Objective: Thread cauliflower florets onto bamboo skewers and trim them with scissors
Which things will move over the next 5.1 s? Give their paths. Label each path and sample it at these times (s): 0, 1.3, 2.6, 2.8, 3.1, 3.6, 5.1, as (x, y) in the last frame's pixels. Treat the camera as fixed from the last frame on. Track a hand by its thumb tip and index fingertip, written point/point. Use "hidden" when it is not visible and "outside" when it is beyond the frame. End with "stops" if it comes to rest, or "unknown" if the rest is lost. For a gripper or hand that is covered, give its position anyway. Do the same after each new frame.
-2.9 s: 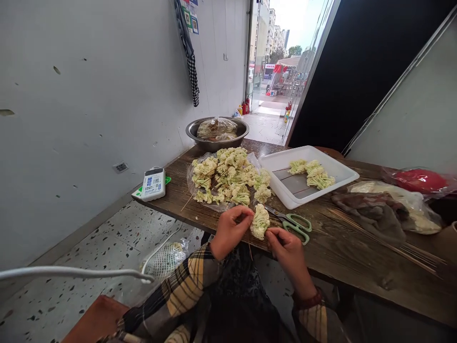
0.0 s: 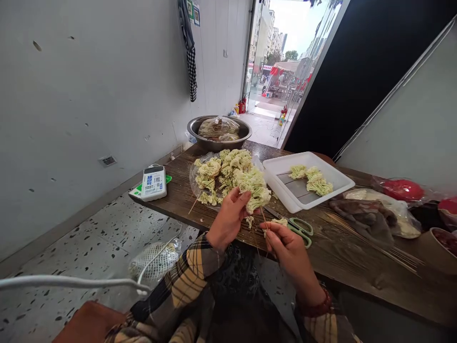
green-handled scissors: (294, 226) (294, 228) (269, 232) (269, 230) (268, 228) stops
large cauliflower skewer: (253, 189) (237, 192) (227, 189) (227, 187) (228, 185) (231, 187) (233, 189)
left hand: (252, 192)/(253, 188) (242, 202)/(239, 185) (233, 198)/(227, 184) (233, 196)/(227, 183) (236, 195)/(230, 185) (239, 195)/(234, 184) (239, 198)/(233, 195)
right hand: (267, 231)/(259, 226) (306, 233)/(301, 224) (271, 243)/(267, 221) (271, 241)/(267, 220) (268, 238)/(264, 219) stops

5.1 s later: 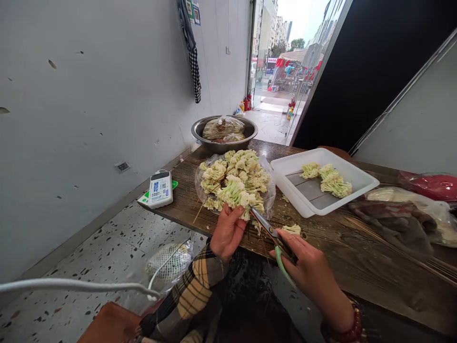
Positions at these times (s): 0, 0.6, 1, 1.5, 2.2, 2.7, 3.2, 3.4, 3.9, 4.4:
green-handled scissors: (276, 239) (306, 226) (277, 204) (280, 207) (282, 194) (291, 236) (287, 241) (286, 240) (285, 242) (293, 250)
large cauliflower skewer: (239, 195) (243, 199) (250, 199) (252, 203) (243, 203) (241, 208) (241, 210) (242, 211) (245, 210) (247, 209)
left hand: (245, 206)/(239, 202) (250, 208)/(245, 200) (262, 214)/(252, 197) (263, 219)/(255, 205) (248, 217)/(243, 194) (231, 206)/(242, 202) (230, 203)/(242, 214) (233, 205)/(243, 213) (240, 209)/(245, 210) (244, 210)/(252, 206)
right hand: (276, 251)/(273, 232) (292, 237)/(294, 219) (267, 216)/(273, 197) (267, 220)/(271, 202) (280, 203)/(281, 189) (292, 244)/(288, 222) (294, 254)/(285, 232) (293, 255)/(285, 232) (289, 259)/(283, 234) (289, 262)/(283, 237)

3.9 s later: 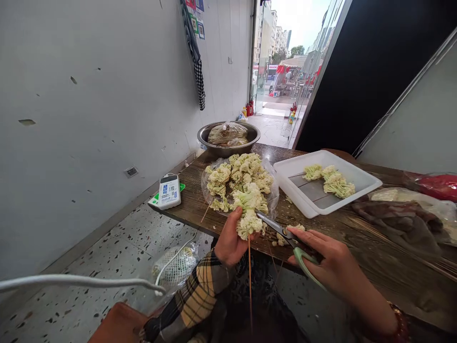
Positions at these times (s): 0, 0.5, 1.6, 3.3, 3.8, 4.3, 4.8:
green-handled scissors: (289, 239) (296, 247) (293, 239) (296, 237) (297, 234) (299, 236) (295, 241)
large cauliflower skewer: (250, 208) (252, 207) (256, 206) stops
left hand: (245, 207)/(250, 209) (249, 207)/(256, 205) (253, 207)/(258, 211) (261, 227)/(260, 200) stops
right hand: (293, 255)/(287, 231) (293, 258)/(287, 235) (290, 247)/(287, 227) (306, 247)/(294, 229) (306, 246)/(297, 226) (306, 248)/(298, 227) (298, 254)/(289, 234)

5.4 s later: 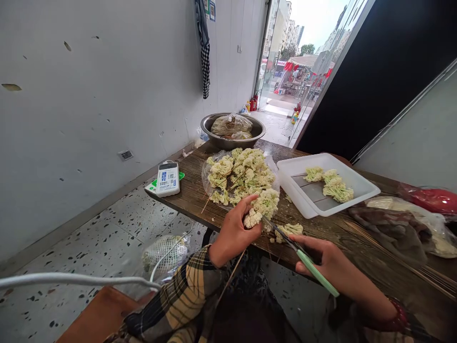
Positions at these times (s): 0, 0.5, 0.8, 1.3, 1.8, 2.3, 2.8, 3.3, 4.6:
green-handled scissors: (296, 250) (298, 253) (298, 253) (300, 254) (296, 248) (293, 244) (288, 238) (300, 223) (307, 210)
large cauliflower skewer: (263, 207) (261, 207) (262, 207) (262, 203) (264, 204) (264, 203) (256, 202) (253, 193) (283, 203)
left hand: (260, 224)/(260, 197) (257, 225)/(255, 196) (255, 229)/(256, 198) (256, 221)/(247, 193) (260, 222)/(250, 194) (260, 222)/(248, 194) (255, 215)/(243, 191) (248, 204)/(241, 184) (262, 224)/(279, 209)
right hand: (295, 264)/(284, 238) (297, 271)/(284, 244) (297, 272)/(284, 243) (303, 274)/(290, 245) (298, 263)/(289, 235) (295, 262)/(287, 234) (284, 247)/(279, 228) (292, 231)/(293, 218) (303, 218)/(299, 202)

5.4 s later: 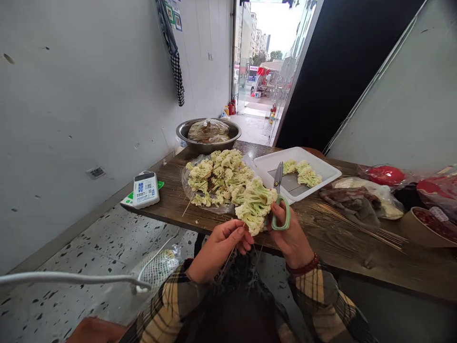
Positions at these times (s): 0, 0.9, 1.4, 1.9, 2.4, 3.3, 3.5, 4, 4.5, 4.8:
green-handled scissors: (279, 198) (285, 225) (271, 226) (282, 223) (283, 210) (279, 214) (277, 219) (290, 232) (286, 236) (283, 242)
large cauliflower skewer: (256, 205) (236, 194) (239, 196) (238, 198) (258, 223) (251, 211) (246, 212) (238, 224) (238, 230) (240, 234)
left hand: (246, 228)/(249, 236) (234, 214)/(229, 232) (237, 216)/(230, 236) (233, 215)/(229, 233) (243, 230)/(229, 246) (240, 216)/(243, 206) (233, 211)/(237, 204) (231, 211)/(237, 206) (238, 212)/(246, 208) (244, 214)/(249, 216)
right hand: (269, 203)/(265, 196) (275, 237)/(280, 214) (269, 238)/(270, 215) (278, 233)/(279, 216) (272, 222)/(274, 200) (265, 216)/(274, 207) (264, 226)/(272, 211) (303, 242)/(289, 224) (303, 246)/(285, 229) (305, 248)/(282, 235)

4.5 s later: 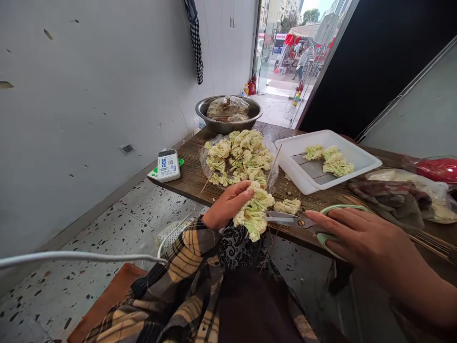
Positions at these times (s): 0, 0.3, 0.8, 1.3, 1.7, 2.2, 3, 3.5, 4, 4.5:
green-handled scissors: (307, 222) (304, 228) (304, 228) (306, 210) (309, 202) (306, 195) (312, 193) (310, 194) (311, 198) (302, 194)
large cauliflower skewer: (255, 210) (257, 214) (256, 197) (265, 187) (273, 182) (278, 173) (277, 173) (281, 176) (280, 178) (275, 177)
left hand: (257, 192)/(264, 189) (263, 195)/(267, 197) (251, 185)/(251, 183) (260, 177)/(259, 175) (270, 170)/(269, 169) (276, 162)/(275, 163) (272, 163)/(271, 162) (279, 166)/(276, 165) (278, 168)/(275, 168) (269, 167)/(266, 168)
right hand: (327, 234)/(307, 215) (330, 237)/(304, 220) (320, 245)/(307, 222) (316, 221)/(307, 203) (323, 209)/(311, 195) (323, 202)/(311, 190) (326, 203)/(317, 187) (328, 205)/(315, 188) (325, 203)/(313, 195) (313, 203)/(302, 189)

